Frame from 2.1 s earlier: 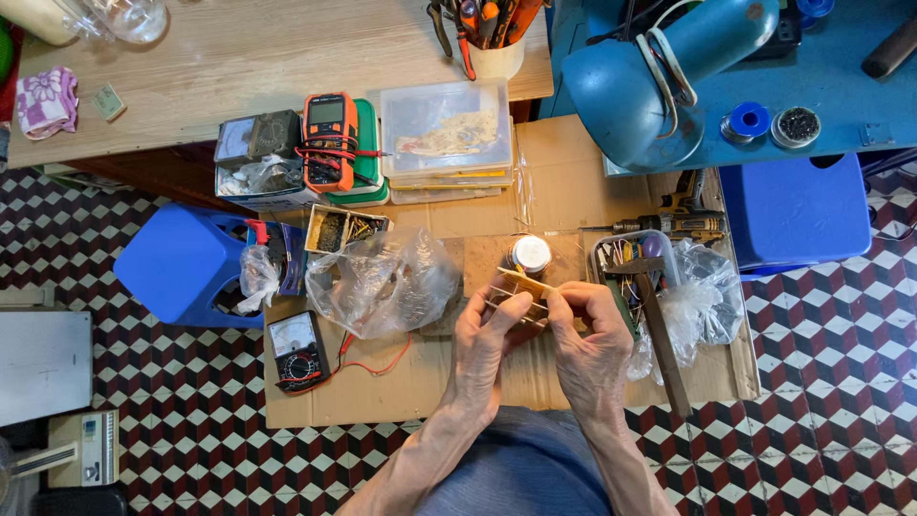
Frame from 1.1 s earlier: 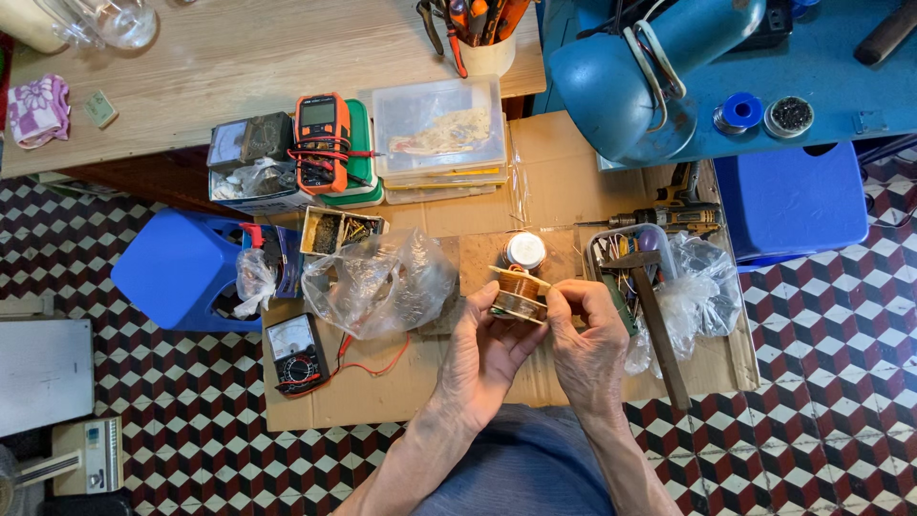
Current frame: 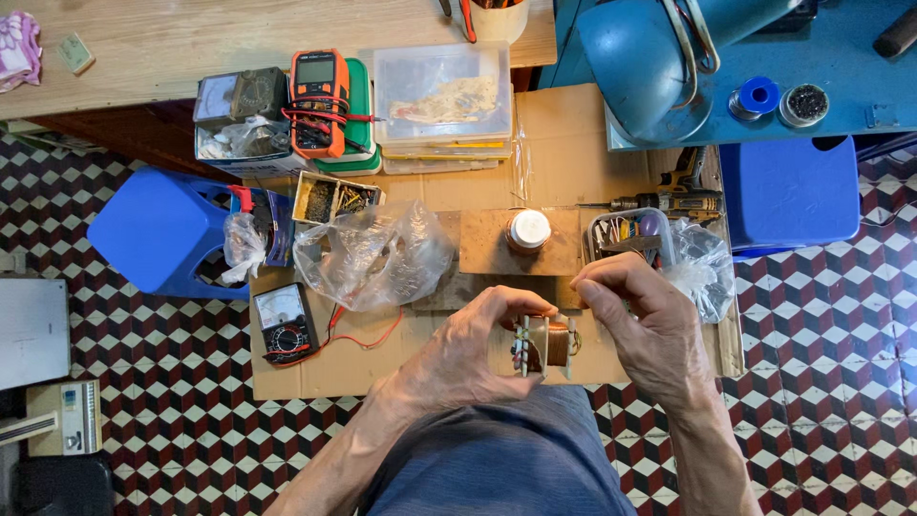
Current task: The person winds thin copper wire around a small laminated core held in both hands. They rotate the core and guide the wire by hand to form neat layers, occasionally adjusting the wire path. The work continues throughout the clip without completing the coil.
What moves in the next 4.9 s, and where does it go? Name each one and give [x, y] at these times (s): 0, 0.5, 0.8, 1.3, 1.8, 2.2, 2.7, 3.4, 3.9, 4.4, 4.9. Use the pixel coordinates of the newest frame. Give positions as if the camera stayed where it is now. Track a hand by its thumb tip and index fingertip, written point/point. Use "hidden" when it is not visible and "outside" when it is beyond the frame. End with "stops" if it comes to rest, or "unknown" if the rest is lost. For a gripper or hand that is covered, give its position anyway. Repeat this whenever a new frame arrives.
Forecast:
small bobbin core with copper winding: [545, 344] [532, 306] [531, 295] [522, 285] [522, 279] [525, 280] [524, 275] [521, 280] [520, 279] [519, 275] [527, 275]
thin copper wire strand: [570, 292] [571, 307] [565, 305] [556, 308] [568, 294] [561, 303] [561, 305] [558, 297] [557, 297] [553, 294] [551, 291]
left hand: [541, 372]/[546, 305] [527, 338]/[525, 293] [523, 325]/[528, 284] [531, 317]/[506, 262] [520, 316]/[516, 259] [535, 309]/[511, 253] [533, 307]/[518, 248] [540, 303]/[511, 252] [540, 303]/[510, 256] [532, 283]/[515, 262] [515, 268]/[518, 267]
right hand: [585, 292]/[582, 290] [587, 313]/[588, 309] [578, 320]/[583, 317] [565, 326]/[570, 326] [588, 310]/[589, 311] [570, 319]/[575, 318] [574, 320]/[578, 321] [566, 309]/[573, 309] [565, 306]/[570, 310] [559, 300]/[562, 307] [554, 296]/[554, 304]

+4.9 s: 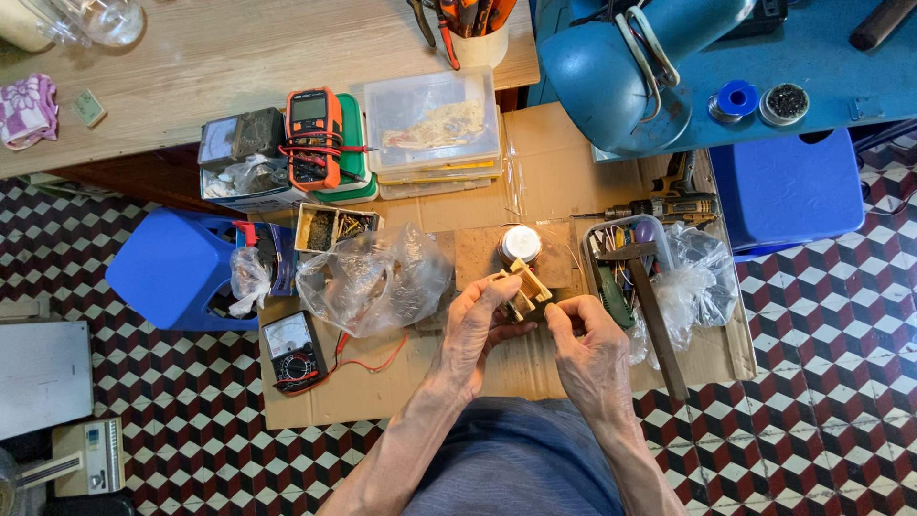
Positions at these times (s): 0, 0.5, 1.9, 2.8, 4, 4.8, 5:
small bobbin core with copper winding: [523, 290] [521, 292] [507, 290] [523, 336] [499, 281] [491, 268] [492, 268]
thin copper wire strand: [549, 304] [548, 301] [541, 286] [545, 305] [541, 317] [533, 310] [530, 307]
left hand: [510, 284]/[515, 282] [500, 282]/[518, 279] [474, 275]/[521, 287] [520, 372]/[522, 309] [506, 304]/[484, 255] [491, 276]/[477, 245] [486, 275]/[478, 248]
right hand: [552, 309]/[553, 316] [552, 306]/[552, 312] [545, 282]/[544, 284] [551, 307]/[556, 304] [554, 337]/[558, 336] [545, 334]/[544, 339] [543, 329]/[542, 332]

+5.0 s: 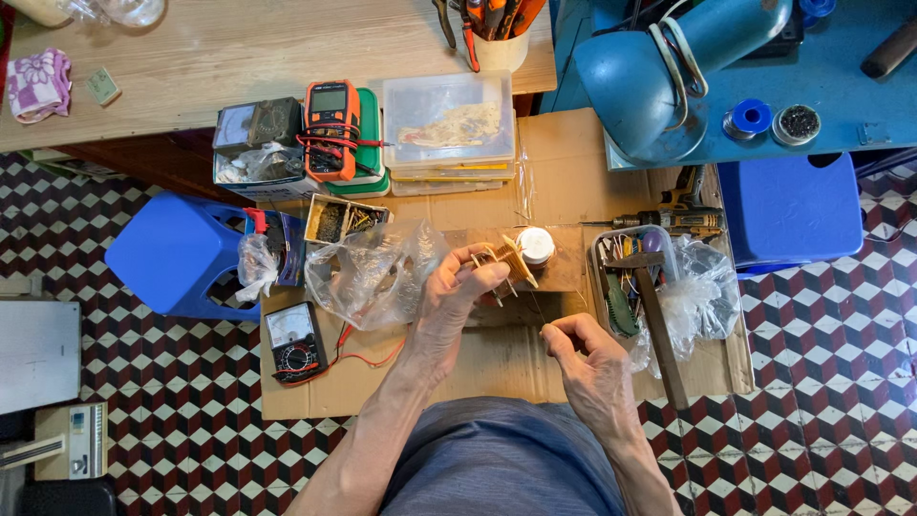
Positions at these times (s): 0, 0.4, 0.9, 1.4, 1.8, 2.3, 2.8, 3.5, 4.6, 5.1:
small bobbin core with copper winding: [503, 268] [501, 269] [502, 270] [505, 277] [503, 288] [520, 308] [541, 353] [517, 284] [524, 291] [535, 316]
thin copper wire strand: [537, 310] [536, 309] [538, 306] [538, 304] [528, 300] [546, 297] [563, 301] [551, 313] [540, 306] [552, 271]
left hand: [499, 275]/[489, 248] [495, 271]/[490, 248] [487, 266]/[487, 251] [489, 269]/[498, 265] [475, 270]/[507, 284] [492, 290]/[525, 298] [538, 374]/[541, 328] [520, 291]/[505, 253] [516, 287]/[512, 264] [534, 326]/[532, 282]
right hand: [549, 333]/[547, 335] [550, 332]/[548, 335] [549, 324]/[548, 331] [548, 319]/[547, 325] [534, 303]/[533, 312] [540, 296]/[534, 305] [571, 278]/[576, 278] [566, 339]/[569, 335] [544, 308]/[538, 315] [555, 254]/[557, 258]

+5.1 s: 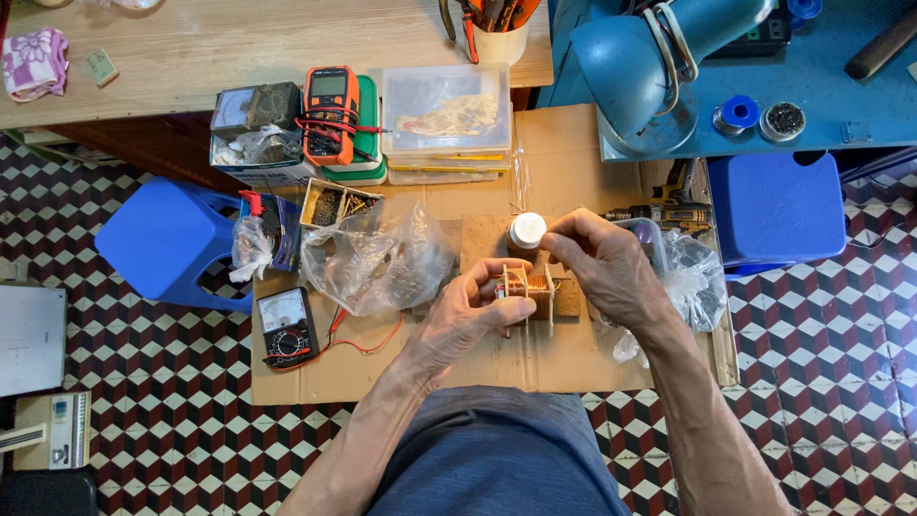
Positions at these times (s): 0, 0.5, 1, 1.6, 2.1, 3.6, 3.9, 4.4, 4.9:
small bobbin core with copper winding: [527, 300] [524, 295] [519, 264] [531, 270] [526, 271] [525, 291] [531, 302] [530, 302] [520, 264]
thin copper wire strand: [545, 258] [544, 263] [549, 296] [543, 309] [539, 289] [543, 269] [553, 258] [550, 259] [546, 297]
left hand: [526, 308]/[525, 268] [527, 307]/[522, 264] [517, 262]/[508, 238] [521, 263]/[523, 249] [510, 258]/[528, 252] [525, 297]/[522, 263] [530, 319]/[527, 273] [530, 324]/[525, 272] [518, 268]/[508, 236]
right hand: [548, 241]/[550, 246] [551, 258]/[558, 258] [552, 316]/[559, 315] [551, 312]/[545, 319] [547, 288]/[537, 295] [549, 273]/[563, 275] [560, 246]/[572, 252] [553, 242]/[566, 247] [551, 311]/[558, 312]

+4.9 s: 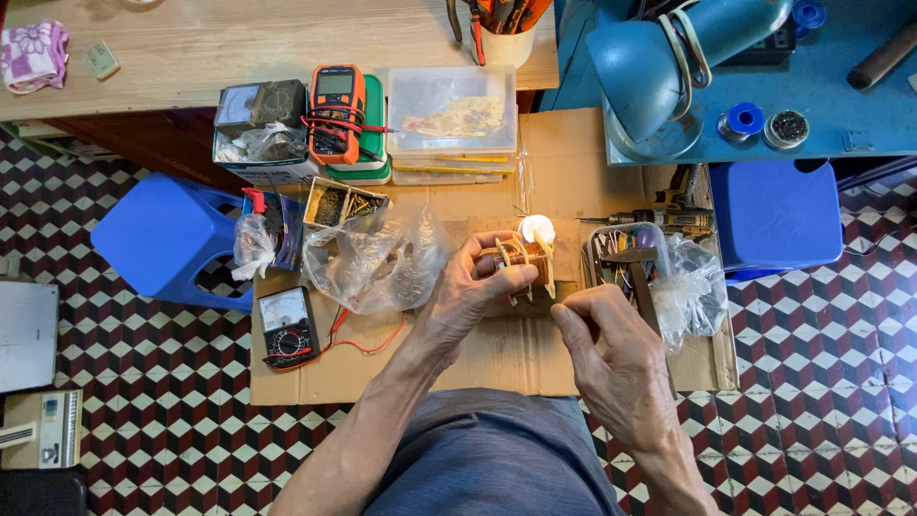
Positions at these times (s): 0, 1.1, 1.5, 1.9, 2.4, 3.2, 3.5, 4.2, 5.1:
small bobbin core with copper winding: [526, 267] [514, 258] [518, 265] [536, 291] [539, 308] [534, 302] [531, 293] [521, 288] [529, 309]
thin copper wire strand: [553, 300] [542, 292] [537, 279] [555, 258] [560, 259] [560, 286] [558, 300] [557, 317] hidden
left hand: [525, 271]/[514, 238] [502, 247]/[507, 239] [507, 252]/[518, 242] [529, 289]/[536, 268] [539, 334]/[535, 281] [544, 325]/[526, 278] [546, 310]/[527, 274] [504, 279]/[513, 275] [537, 325]/[528, 297]
right hand: [558, 314]/[565, 315] [549, 302]/[549, 307] [541, 284]/[538, 290] [558, 264]/[550, 268] [570, 258]/[574, 256] [565, 296]/[567, 289] [566, 311]/[567, 303] [588, 311]/[601, 288] [552, 320]/[554, 301]

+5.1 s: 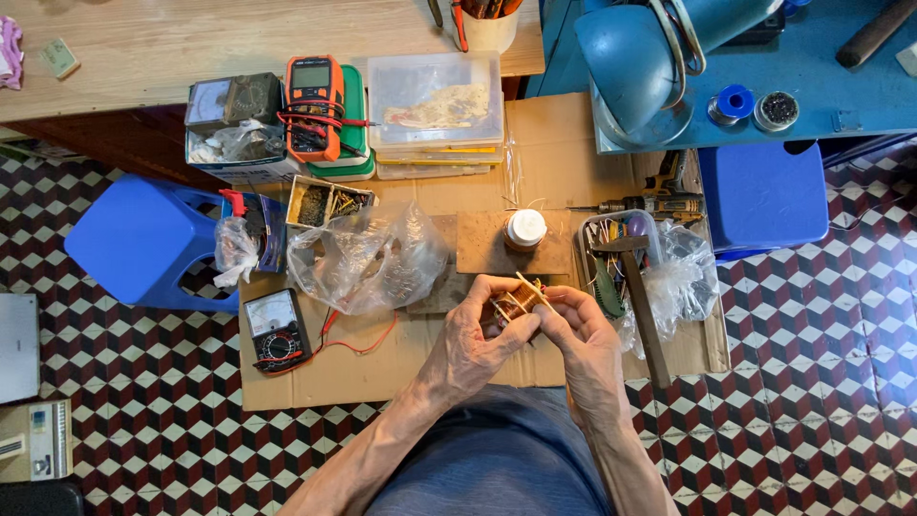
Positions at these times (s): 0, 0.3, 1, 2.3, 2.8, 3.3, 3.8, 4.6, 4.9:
small bobbin core with copper winding: [521, 304] [512, 296] [504, 292] [522, 302] [512, 301] [525, 300] [529, 297] [500, 279] [507, 279]
thin copper wire strand: hidden hidden hidden hidden hidden [575, 304] [562, 300] [544, 295] [543, 298]
left hand: [531, 321]/[521, 292] [519, 310]/[515, 289] [477, 267]/[506, 275] [501, 278]/[526, 283] [511, 298]/[505, 281] [544, 325]/[516, 275] [542, 322]/[530, 278] [531, 295]/[495, 252] [530, 294]/[500, 251]
right hand: [545, 314]/[547, 293] [533, 299]/[545, 281] [526, 304]/[522, 269] [559, 314]/[555, 268] [581, 305]/[552, 285] [602, 317]/[600, 315] [541, 296]/[559, 271] [553, 307]/[553, 298] [548, 311]/[545, 306]

